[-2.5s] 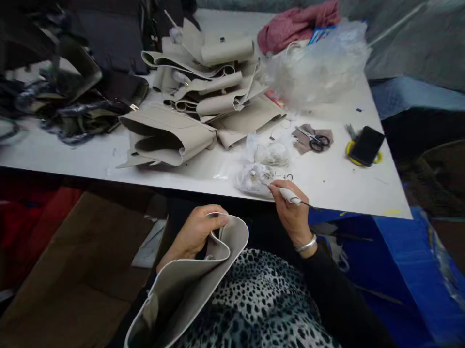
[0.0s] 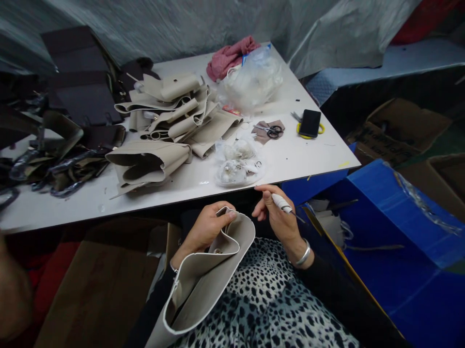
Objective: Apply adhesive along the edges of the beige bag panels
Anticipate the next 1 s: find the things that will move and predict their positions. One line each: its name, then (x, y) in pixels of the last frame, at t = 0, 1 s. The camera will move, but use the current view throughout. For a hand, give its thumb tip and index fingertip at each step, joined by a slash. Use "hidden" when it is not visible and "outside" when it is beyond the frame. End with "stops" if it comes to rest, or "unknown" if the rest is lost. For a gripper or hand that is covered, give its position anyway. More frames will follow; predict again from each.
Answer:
white glue applicator tool: (281, 203) (245, 214)
beige leather bag body: (206, 276) (208, 287)
right hand: (264, 191)/(256, 187) (227, 228)/(240, 210)

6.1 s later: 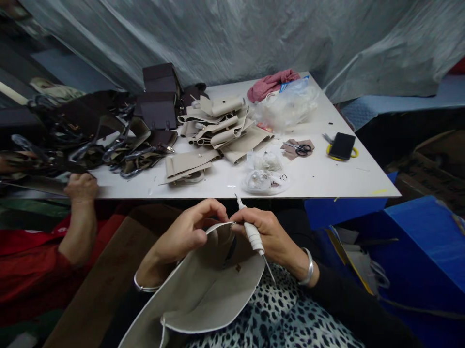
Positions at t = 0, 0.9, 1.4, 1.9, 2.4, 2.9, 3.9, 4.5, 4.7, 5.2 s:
white glue applicator tool: (253, 235) (280, 201) (290, 182) (283, 182) (292, 181) (286, 184) (290, 178) (285, 179) (283, 181) (283, 176)
beige leather bag body: (203, 285) (232, 238) (243, 230) (242, 230) (239, 233) (240, 238) (241, 234) (235, 230) stops
left hand: (215, 231)/(224, 218) (242, 204)/(243, 208) (255, 199)/(254, 205) (255, 199)/(256, 202) (257, 200)/(256, 205) (260, 204)/(259, 207) (258, 204)/(256, 207) (249, 195)/(248, 199) stops
right hand: (231, 227)/(230, 230) (264, 192)/(258, 184) (274, 177)/(273, 180) (269, 178)/(268, 181) (272, 179)/(272, 183) (270, 186)/(269, 194) (274, 179)/(272, 187) (270, 177)/(269, 179) (268, 177)/(267, 180) (268, 177)/(267, 187)

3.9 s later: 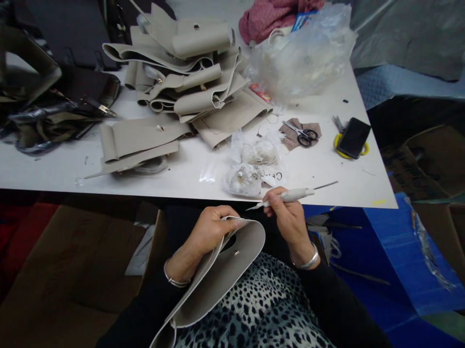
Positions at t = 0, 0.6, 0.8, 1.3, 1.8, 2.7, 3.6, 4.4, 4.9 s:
white glue applicator tool: (293, 195) (285, 195) (281, 195) (284, 193) (272, 193) (290, 223) (236, 288) (258, 273) (239, 278)
beige leather bag body: (217, 274) (209, 266) (208, 265) (206, 268) (208, 267) (203, 279) (122, 307) (145, 302) (149, 282)
left hand: (243, 223)/(240, 225) (232, 209)/(229, 210) (232, 211)/(229, 211) (234, 214)/(228, 217) (234, 217)/(230, 217) (228, 215)/(222, 215) unknown
right hand: (270, 194)/(265, 203) (264, 187)/(261, 188) (261, 187)/(259, 189) (263, 192)/(257, 201) (249, 198)/(246, 206) (265, 212)/(257, 206) (198, 303)/(228, 272) (229, 271)/(245, 267) (215, 269)/(226, 270)

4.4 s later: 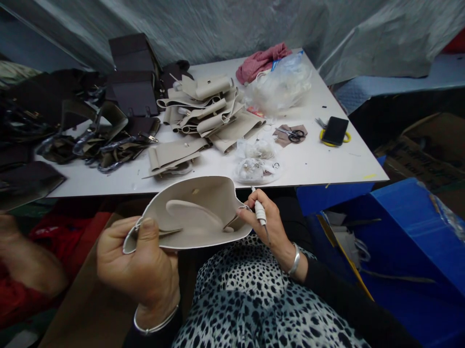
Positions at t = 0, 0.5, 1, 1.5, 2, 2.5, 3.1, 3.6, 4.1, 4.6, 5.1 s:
white glue applicator tool: (260, 213) (248, 221) (229, 225) (249, 202) (284, 179) (281, 171) (281, 170) (278, 173) (276, 170) (282, 169) (275, 172)
beige leather bag body: (193, 213) (189, 224) (171, 283) (208, 242) (211, 228) (225, 226) (225, 230) (228, 228) (228, 229) (222, 227) (221, 227)
left hand: (158, 218)/(142, 223) (161, 235)/(155, 241) (126, 214)/(131, 210) (242, 202)/(240, 199) (241, 184)/(237, 188) (247, 186)/(246, 191) (248, 190)/(246, 193) (253, 191)/(250, 195) (254, 194)/(251, 197) (244, 185)/(242, 187) (242, 187)/(238, 190)
right hand: (240, 211)/(251, 211) (231, 215)/(239, 216) (205, 222)/(218, 221) (236, 193)/(241, 197) (269, 171)/(264, 167) (264, 166)/(264, 170) (265, 166)/(266, 169) (262, 174)/(260, 183) (260, 173)/(259, 182) (267, 164)/(266, 168) (260, 168)/(259, 171)

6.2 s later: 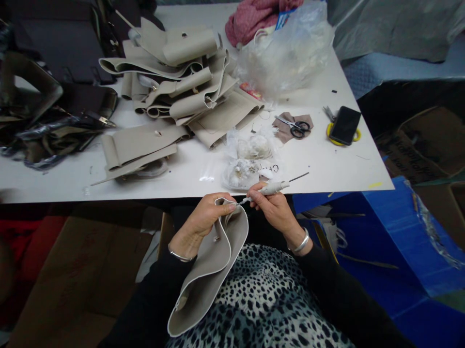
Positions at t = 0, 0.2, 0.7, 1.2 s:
white glue applicator tool: (273, 189) (278, 214) (302, 222) (271, 228)
beige leather bag body: (209, 263) (209, 265) (211, 271) (223, 272)
left hand: (240, 207)/(235, 208) (240, 208)/(234, 209) (245, 213)/(238, 209) (256, 217)/(254, 214)
right hand: (251, 192)/(249, 199) (251, 212)/(248, 214) (279, 208)/(268, 199) (248, 229)/(265, 214)

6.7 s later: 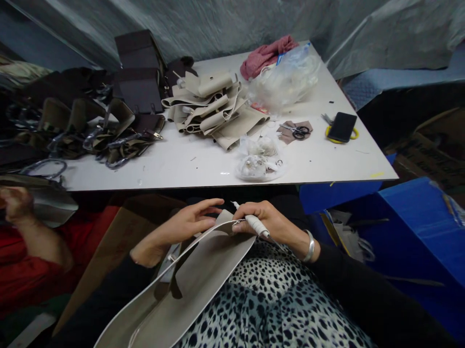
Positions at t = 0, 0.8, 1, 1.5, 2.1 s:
white glue applicator tool: (256, 225) (255, 210) (263, 201) (287, 173) (281, 168)
beige leather bag body: (185, 282) (219, 240) (219, 233) (224, 233) (224, 227)
left hand: (218, 217)/(223, 203) (240, 210)/(233, 208) (238, 199)/(237, 204) (238, 196)/(241, 201) (246, 191)/(247, 197)
right hand: (231, 230)/(234, 230) (235, 204)/(237, 210) (244, 192)/(243, 194) (271, 164)/(269, 163) (265, 164)/(265, 167)

